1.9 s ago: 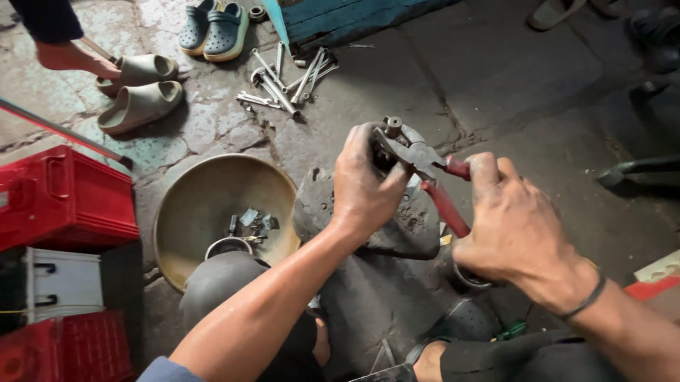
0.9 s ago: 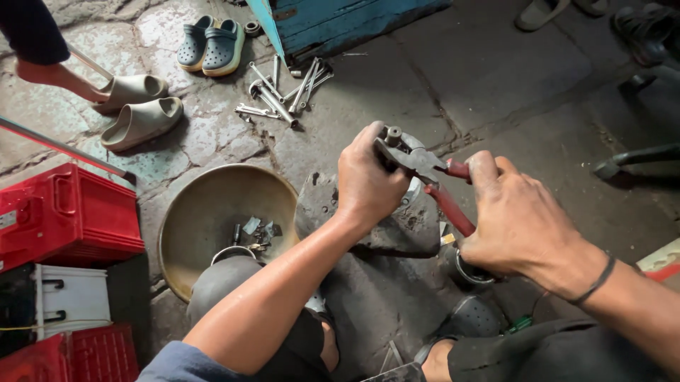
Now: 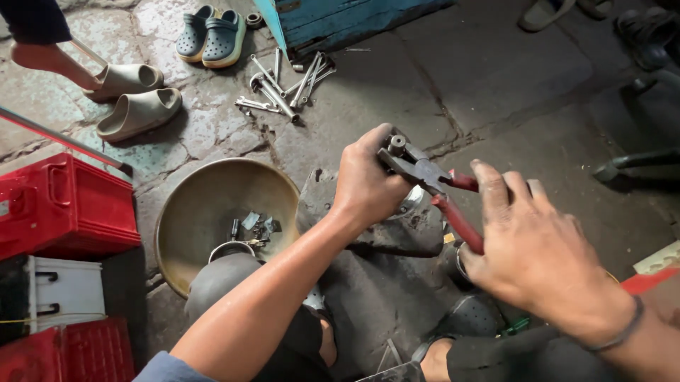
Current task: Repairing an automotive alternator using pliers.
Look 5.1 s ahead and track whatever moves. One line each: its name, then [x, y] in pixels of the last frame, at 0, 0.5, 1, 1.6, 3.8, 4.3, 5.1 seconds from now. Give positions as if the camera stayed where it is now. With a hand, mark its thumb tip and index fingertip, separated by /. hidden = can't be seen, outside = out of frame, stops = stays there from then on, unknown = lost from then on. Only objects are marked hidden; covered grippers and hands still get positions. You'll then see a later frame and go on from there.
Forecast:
red-handled pliers: [444, 188] [479, 229] [437, 225] [383, 221] hidden [485, 176] [434, 194]
metal alternator shaft assembly with round flange: [401, 175] [398, 176] [395, 174] [395, 177] [394, 193] [401, 199] [387, 190]
left hand: [417, 165]/[400, 155] [428, 172]/[397, 163] [406, 162]/[391, 157] [425, 177]/[397, 160] [412, 190]/[397, 163] [421, 194]/[410, 173] [396, 175]/[379, 158]
right hand: [470, 252]/[492, 165] [525, 335]/[432, 262] unknown

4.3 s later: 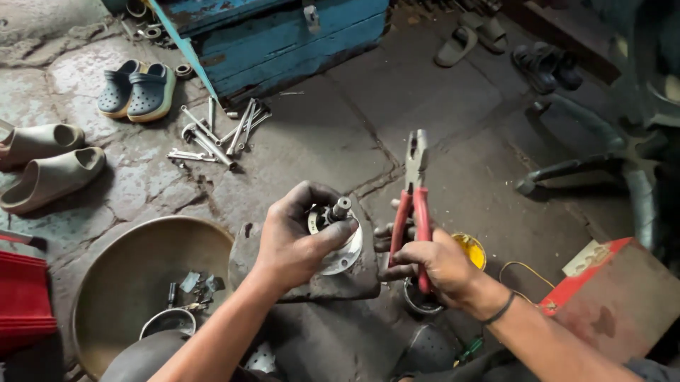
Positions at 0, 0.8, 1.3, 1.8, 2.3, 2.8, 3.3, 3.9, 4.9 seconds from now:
red-handled pliers: [413, 198] [372, 220] [511, 142] [390, 194] [395, 193] [385, 204] [388, 205] [415, 207] [427, 196]
metal alternator shaft assembly with round flange: [336, 230] [321, 224] [311, 233] [327, 222] [326, 220] stops
left hand: [353, 224]/[342, 205] [327, 209]/[310, 195] [312, 216]/[307, 202] [328, 202]/[324, 195] [323, 208]/[324, 187] [328, 207]/[325, 188] [325, 201]/[322, 181] stops
right hand: [403, 252]/[397, 201] [371, 274]/[354, 255] [448, 188]/[465, 142] [392, 250]/[380, 215] [393, 246]/[381, 203] [391, 255]/[390, 199] [391, 259]/[373, 215] [408, 233]/[415, 184] [433, 207]/[426, 168]

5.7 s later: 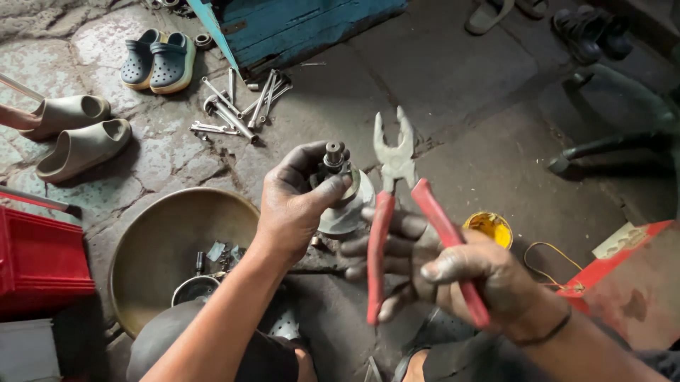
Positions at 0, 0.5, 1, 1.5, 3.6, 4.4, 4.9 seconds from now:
red-handled pliers: [404, 197] [352, 243] [357, 240] [355, 231] [295, 214] [325, 227] [314, 224]
metal alternator shaft assembly with round flange: [341, 189] [332, 183] [333, 187] [343, 188] [354, 201] stops
left hand: [343, 179]/[338, 150] [343, 183]/[332, 152] [343, 188]/[332, 148] [348, 193]/[334, 152] outside/[218, 302] [339, 198]/[331, 152] [330, 210]/[327, 156]
right hand: [437, 272]/[366, 216] [419, 330]/[311, 278] [422, 327]/[302, 279] [415, 314]/[308, 266] [249, 289]/[249, 197] [311, 322]/[275, 228] [307, 346]/[257, 220]

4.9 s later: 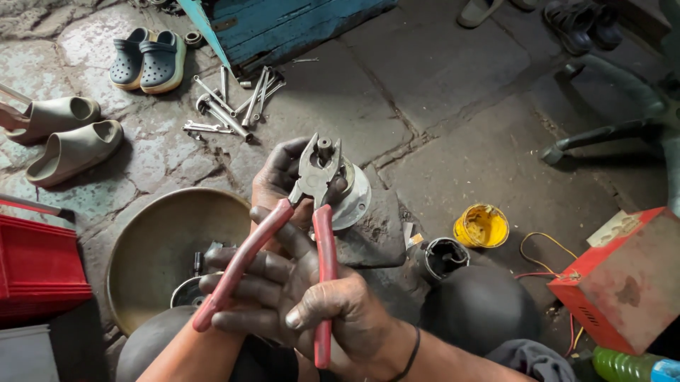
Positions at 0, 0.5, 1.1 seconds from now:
right hand: [300, 334]/[248, 213] [291, 317]/[248, 211] [309, 323]/[244, 250]

